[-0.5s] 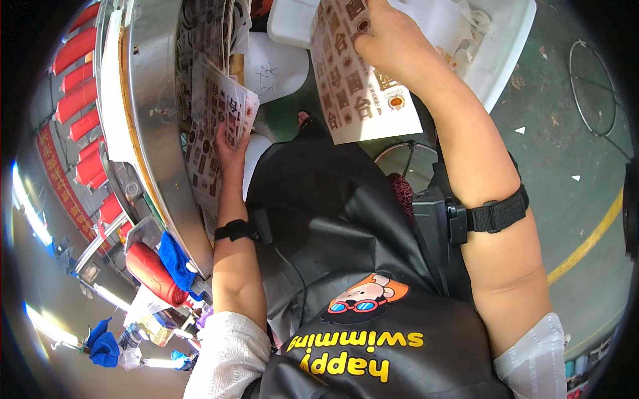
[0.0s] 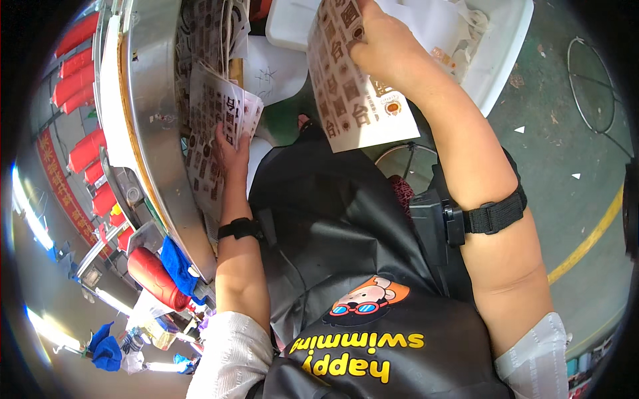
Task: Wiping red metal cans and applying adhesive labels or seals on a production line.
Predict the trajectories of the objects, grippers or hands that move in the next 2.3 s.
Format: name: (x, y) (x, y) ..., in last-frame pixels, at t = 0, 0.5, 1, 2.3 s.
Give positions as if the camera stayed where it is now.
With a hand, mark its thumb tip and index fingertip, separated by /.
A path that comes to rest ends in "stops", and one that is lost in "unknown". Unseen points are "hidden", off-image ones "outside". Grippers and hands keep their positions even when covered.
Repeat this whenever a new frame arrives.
single printed label sheet: (353, 78) (354, 80) (305, 131) (274, 78)
left hand: (242, 132)/(218, 124) (243, 132)/(227, 123) (225, 143)/(227, 144) (222, 143)/(222, 138)
right hand: (361, 42)/outside (360, 50)/(359, 1) (288, 106)/(289, 103) (247, 114)/(258, 118)

